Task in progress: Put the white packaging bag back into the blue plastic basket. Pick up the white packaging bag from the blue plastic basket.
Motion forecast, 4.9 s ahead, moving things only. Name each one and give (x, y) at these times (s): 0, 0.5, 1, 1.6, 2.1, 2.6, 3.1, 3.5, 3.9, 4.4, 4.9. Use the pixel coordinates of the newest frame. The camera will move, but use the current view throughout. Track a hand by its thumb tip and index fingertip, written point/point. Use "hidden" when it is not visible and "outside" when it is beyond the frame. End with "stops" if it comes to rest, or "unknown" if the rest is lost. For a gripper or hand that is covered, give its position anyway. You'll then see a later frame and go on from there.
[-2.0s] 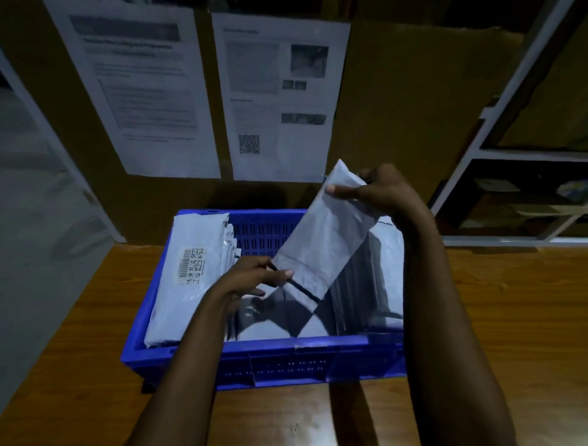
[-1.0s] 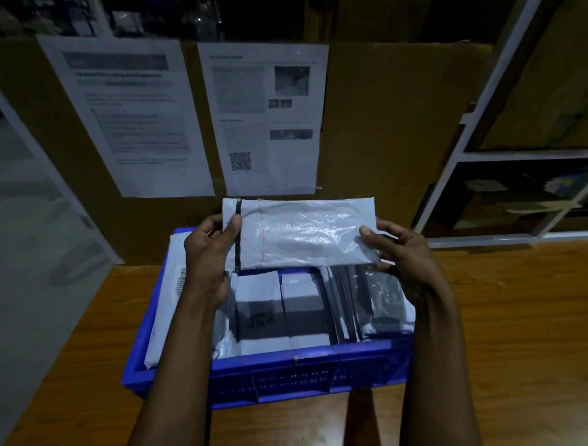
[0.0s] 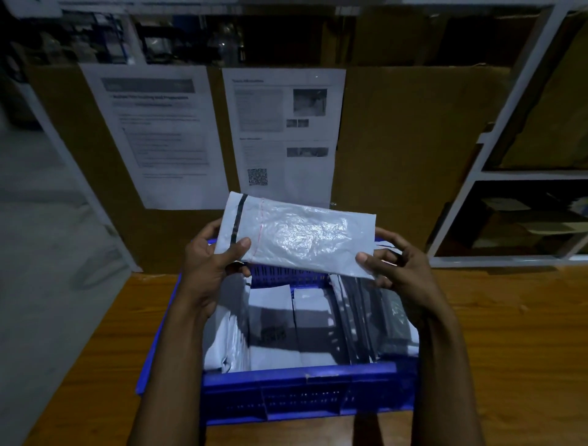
white packaging bag with black strip: (298, 235) (293, 285) (304, 269) (289, 249) (260, 241) (285, 278) (271, 323) (266, 332) (274, 334) stops
white packaging bag with folded flap: (315, 326) (315, 326) (315, 326) (315, 326) (315, 326) (315, 326) (315, 326) (315, 326) (315, 326) (312, 320) (326, 246)
left hand: (249, 242)/(239, 222) (269, 241)/(270, 217) (287, 250)/(287, 245) (273, 250)/(268, 239) (273, 251)/(275, 247) (269, 252)/(270, 240) (264, 271)/(265, 264) (269, 286)/(271, 280) (283, 290)/(287, 287) (276, 299)/(283, 291) (291, 282)/(288, 276)
right hand: (359, 260)/(368, 230) (339, 276)/(335, 253) (332, 260)/(335, 252) (327, 256)/(332, 245) (293, 271)/(289, 253) (319, 254)/(319, 245) (288, 301)/(288, 304) (288, 317)/(296, 308) (307, 305)/(309, 297) (306, 281)/(310, 271) (352, 210)/(361, 209)

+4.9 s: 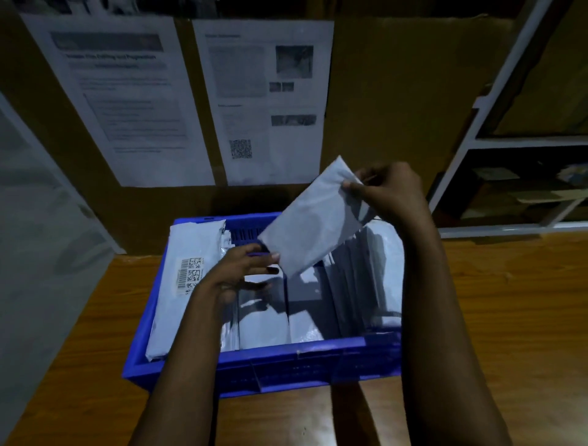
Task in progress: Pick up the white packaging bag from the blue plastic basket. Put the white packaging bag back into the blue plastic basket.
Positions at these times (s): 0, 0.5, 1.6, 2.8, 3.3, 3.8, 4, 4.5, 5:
white packaging bag with folded flap: (314, 221) (346, 219) (359, 250) (308, 245) (273, 268) (266, 307) (263, 310) stops
left hand: (280, 259)/(278, 253) (252, 214)/(242, 194) (253, 215)/(258, 216) (277, 230)/(274, 232) (245, 259)/(245, 254) (266, 279)/(257, 269) (266, 281)/(259, 270) (281, 267)/(283, 262) (273, 268)/(280, 267)
right hand: (342, 182)/(352, 180) (378, 206)/(379, 199) (387, 215)/(383, 216) (334, 233)/(329, 226) (294, 256)/(303, 245) (290, 294)/(291, 291) (278, 295)/(286, 292) (305, 273)/(298, 269) (303, 282)/(301, 268)

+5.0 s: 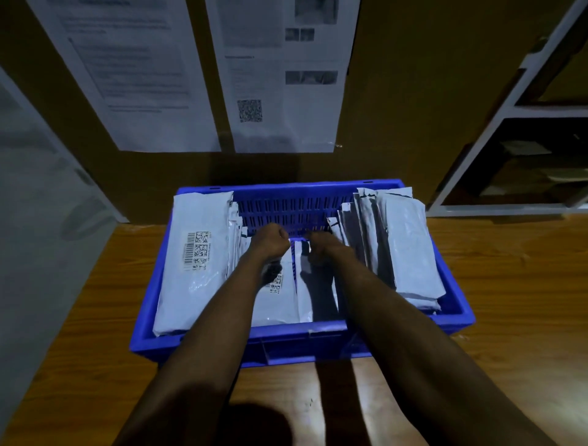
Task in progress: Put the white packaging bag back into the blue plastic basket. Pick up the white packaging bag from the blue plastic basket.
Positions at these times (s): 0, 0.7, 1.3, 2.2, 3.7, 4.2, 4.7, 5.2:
white packaging bag with black strip: (316, 287) (321, 264) (356, 199) (362, 219) (340, 219) (334, 232) (335, 235) (287, 244)
left hand: (282, 244)/(289, 242) (284, 266)/(294, 257) (285, 210)/(279, 191) (251, 214)/(265, 195) (251, 189)/(246, 187) (253, 182)/(250, 181) (257, 169)/(270, 175) (266, 220)/(264, 214)
right hand: (312, 258)/(310, 243) (308, 215)/(312, 213) (415, 149)/(407, 158) (426, 202)/(426, 188) (403, 204)/(414, 174) (395, 214)/(386, 205) (355, 210)/(356, 215) (307, 220)/(311, 227)

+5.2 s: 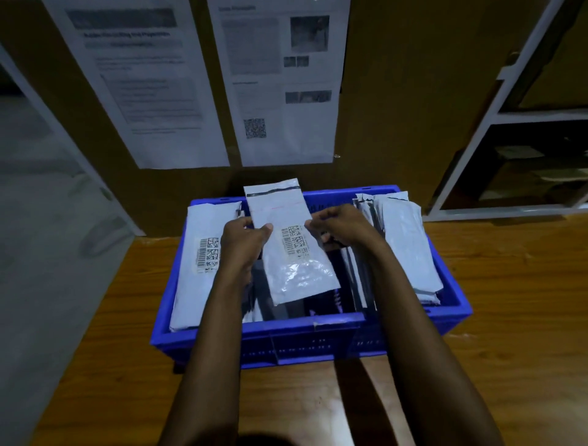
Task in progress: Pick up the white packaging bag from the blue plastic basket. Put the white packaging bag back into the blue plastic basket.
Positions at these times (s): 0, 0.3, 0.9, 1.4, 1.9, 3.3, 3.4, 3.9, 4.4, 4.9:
white packaging bag with black strip: (289, 242) (285, 258) (280, 284) (285, 287) stops
small white packaging bag: (409, 246) (409, 246) (409, 246) (409, 246) (409, 246) (375, 230) (385, 229) (475, 225) (488, 213) (477, 212)
left hand: (271, 225)/(269, 220) (269, 225)/(255, 220) (280, 253)/(270, 246) (284, 270)/(287, 267) (341, 228)/(344, 221) (301, 196)/(305, 204) (302, 197)/(306, 202) (328, 232)/(344, 213) (337, 228)/(332, 203) (334, 225)/(333, 219)
right hand: (309, 224)/(312, 230) (309, 246)/(307, 248) (301, 273)/(305, 276) (306, 261)/(305, 261) (395, 207)/(395, 205) (395, 221)/(396, 215) (394, 223)/(394, 222) (435, 210)/(443, 207) (429, 223)/(421, 213) (425, 211)/(416, 214)

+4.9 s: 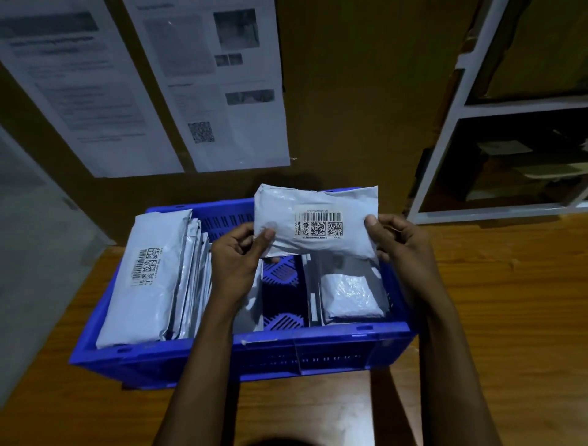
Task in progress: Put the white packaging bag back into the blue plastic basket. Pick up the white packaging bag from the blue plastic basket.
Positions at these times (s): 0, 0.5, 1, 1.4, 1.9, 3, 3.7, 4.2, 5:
small white packaging bag: (317, 223) (311, 234) (323, 232) (312, 209) (292, 245) (218, 291) (208, 293) (205, 300) (205, 300)
puffy white packaging bag with black strip: (349, 276) (349, 276) (349, 276) (349, 276) (349, 276) (349, 276) (349, 276) (349, 276) (336, 261)
left hand: (272, 232)/(273, 226) (270, 229)/(271, 226) (282, 236)/(275, 216) (295, 220)/(301, 218) (281, 237)/(284, 241) (223, 261)/(238, 259) (229, 274)/(238, 270) (272, 234)/(282, 231) (335, 251)/(326, 251)
right hand: (366, 216)/(361, 219) (365, 226)/(359, 229) (382, 225)/(379, 238) (367, 233)/(369, 233) (329, 241)/(327, 239) (260, 284)/(256, 294) (256, 273)/(265, 262) (298, 208)/(300, 213) (354, 234)/(362, 228)

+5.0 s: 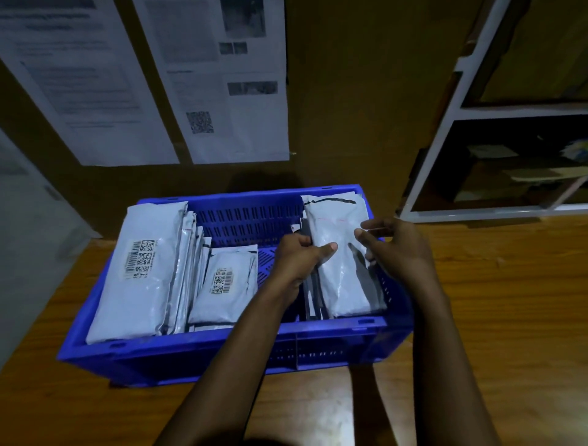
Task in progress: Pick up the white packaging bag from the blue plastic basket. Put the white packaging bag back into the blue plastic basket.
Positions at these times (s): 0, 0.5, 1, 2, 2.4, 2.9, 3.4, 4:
puffy white packaging bag with black strip: (342, 254) (327, 246) (344, 229) (318, 219) (318, 216) (324, 210) (332, 207) (328, 228)
left hand: (335, 246)/(326, 245) (315, 221)/(316, 220) (290, 239)/(297, 238) (261, 223)/(250, 213) (259, 231)/(247, 208) (259, 230)/(256, 212) (256, 217)/(253, 209) (254, 217)/(255, 229)
right hand: (355, 228)/(362, 224) (359, 211)/(375, 198) (382, 202)/(399, 184) (369, 240)/(385, 206) (381, 237)/(401, 191) (387, 234)/(383, 207) (396, 214)/(394, 211) (399, 209)/(390, 213)

